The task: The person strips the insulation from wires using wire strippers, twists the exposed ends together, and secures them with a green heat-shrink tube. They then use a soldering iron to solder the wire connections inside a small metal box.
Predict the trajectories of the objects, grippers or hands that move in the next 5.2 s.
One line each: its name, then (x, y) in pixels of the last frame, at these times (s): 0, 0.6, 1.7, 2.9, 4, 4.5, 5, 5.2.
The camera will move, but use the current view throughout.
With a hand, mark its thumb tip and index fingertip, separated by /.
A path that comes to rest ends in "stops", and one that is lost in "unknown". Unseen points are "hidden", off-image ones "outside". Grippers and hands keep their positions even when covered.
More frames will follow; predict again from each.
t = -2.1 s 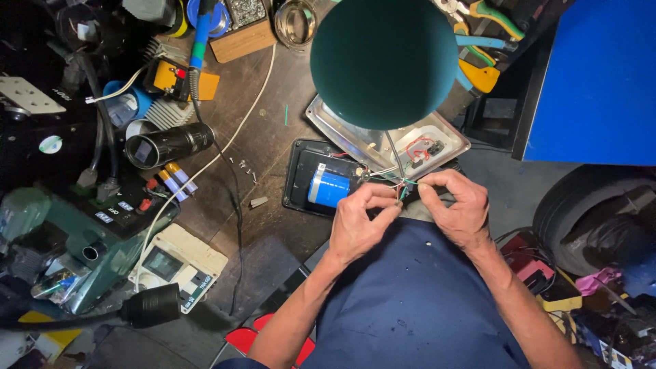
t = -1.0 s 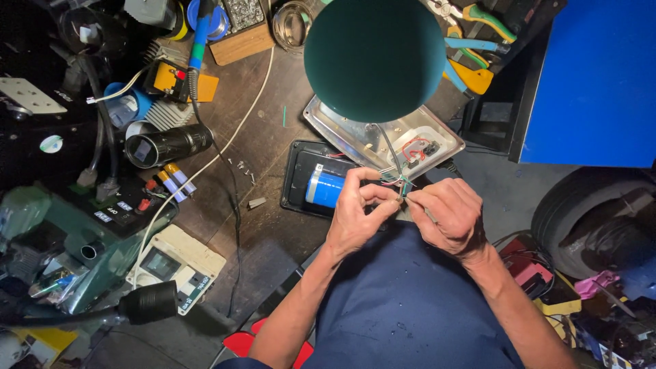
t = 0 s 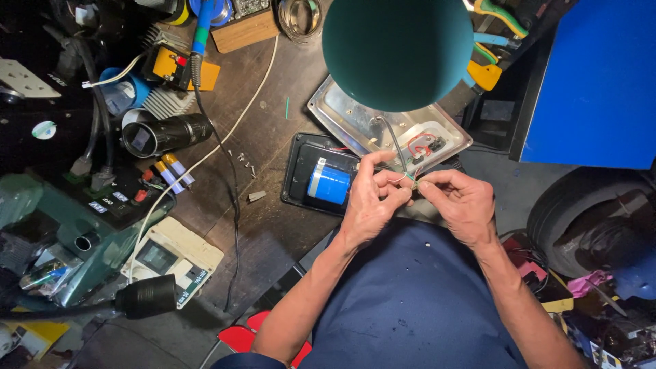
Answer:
left hand: (408, 194)/(394, 155) (408, 195)/(396, 160) (407, 188)/(407, 155) (410, 195)/(411, 170) (413, 197)/(414, 184) stops

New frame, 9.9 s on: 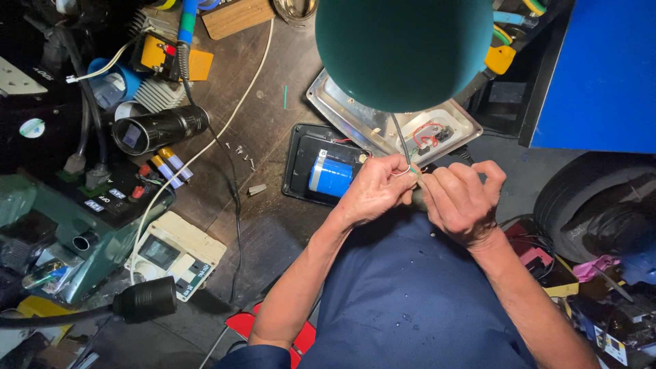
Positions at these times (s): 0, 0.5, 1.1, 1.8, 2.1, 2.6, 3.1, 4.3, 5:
right hand: (422, 180)/(426, 176) (427, 171)/(427, 182) (437, 179)/(429, 177) (422, 184)/(424, 179) (425, 176)/(427, 180) (431, 182)/(440, 176) (422, 180)/(425, 180) (425, 180)/(425, 198) (422, 179)/(426, 178)

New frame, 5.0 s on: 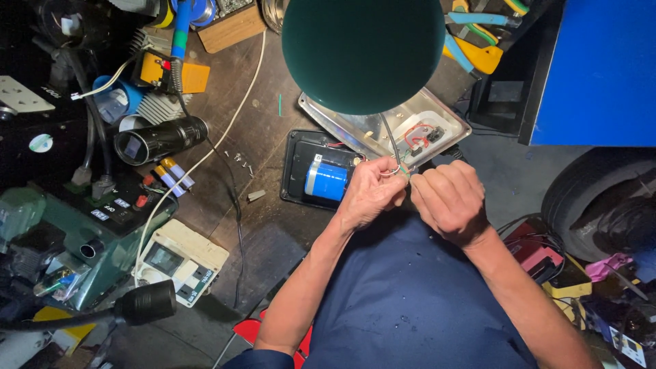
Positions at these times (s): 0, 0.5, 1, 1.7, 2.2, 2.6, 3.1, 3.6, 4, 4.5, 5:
wire bundle with green heat-shrink sleeves: (403, 171) (399, 171) (402, 170) (391, 174) (390, 168) (391, 170) stops
green and yellow needle-nose pliers: (481, 10) (481, 10) (481, 10) (481, 10) outside (574, 76) (468, 192) (456, 190) (461, 188) (458, 191) (454, 204)
left hand: (405, 184)/(408, 184) (401, 183)/(403, 182) (403, 183)/(400, 191) (399, 183)/(400, 184) (395, 183)/(396, 181) (401, 182)/(393, 190) (397, 183)/(393, 194) (396, 183)/(395, 193) (395, 184)/(396, 192) (394, 185)/(392, 193) (395, 184)/(387, 190)
right hand: (410, 179)/(414, 178) (405, 186)/(409, 181) (406, 180)/(407, 176) outside outside (542, 93)/(548, 82) (472, 209)/(479, 207) (489, 202)/(476, 198) (490, 201)/(480, 195) (483, 200)/(488, 203) (461, 219)/(468, 224)

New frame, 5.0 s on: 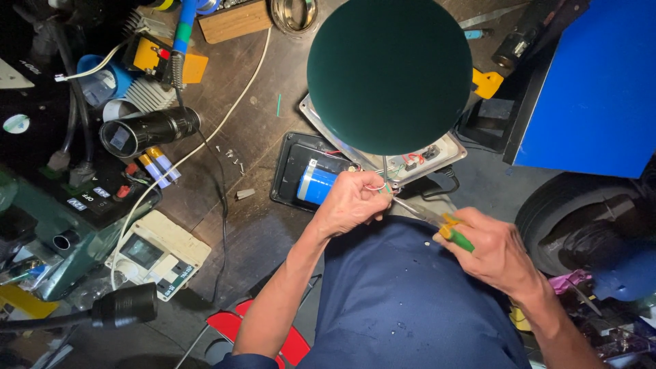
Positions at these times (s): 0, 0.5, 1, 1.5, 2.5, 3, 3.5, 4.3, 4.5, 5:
green and yellow needle-nose pliers: (442, 222) (451, 214) (445, 216) (446, 216) (520, 141) outside stops
light blue wire cutters: (473, 35) (473, 35) (473, 35) (473, 35) (473, 35) (461, 36) (523, 68) (419, 209) (415, 214) (400, 216)
left hand: (388, 198)/(379, 204) (385, 197)/(380, 205) (386, 196)/(385, 204) (385, 197)/(385, 204) (389, 197)/(392, 200) (391, 199)/(395, 198) (395, 195)/(394, 198) (405, 193)/(406, 191) (399, 198)/(399, 195) (387, 199)/(386, 198)
right hand: (446, 237)/(452, 242) (457, 227)/(460, 224) (451, 223)/(460, 223) (454, 218)/(459, 220) (505, 152)/(521, 169) (453, 65)/(470, 30) (494, 76)/(499, 55) (406, 207)/(412, 201) (402, 210)/(402, 209) (391, 216)/(390, 225)

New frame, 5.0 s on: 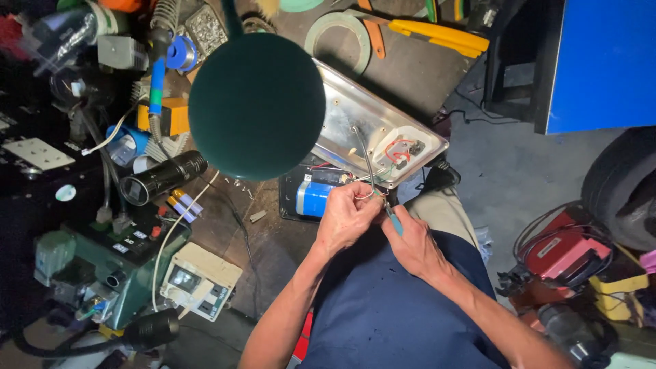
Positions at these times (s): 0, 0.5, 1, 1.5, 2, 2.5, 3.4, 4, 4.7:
wire bundle with green heat-shrink sleeves: (376, 195) (378, 196) (368, 196) (355, 205) (354, 203) (354, 204) (349, 203) stops
light blue wire cutters: (393, 218) (394, 218) (498, 192) (432, 12) (427, 4) stops
left hand: (378, 203)/(378, 202) (379, 204)/(379, 204) (369, 206)/(370, 185) (360, 219)/(333, 201) (361, 215)/(358, 214) (352, 216)/(354, 214) (351, 215)/(347, 211) stops
right hand: (388, 218)/(392, 227) (389, 215)/(397, 229) (468, 185)/(472, 202) (427, 30)/outside (360, 185)/(357, 190) (354, 189)/(361, 198) (351, 195)/(353, 188) (350, 195)/(352, 188) (348, 200)/(348, 185)

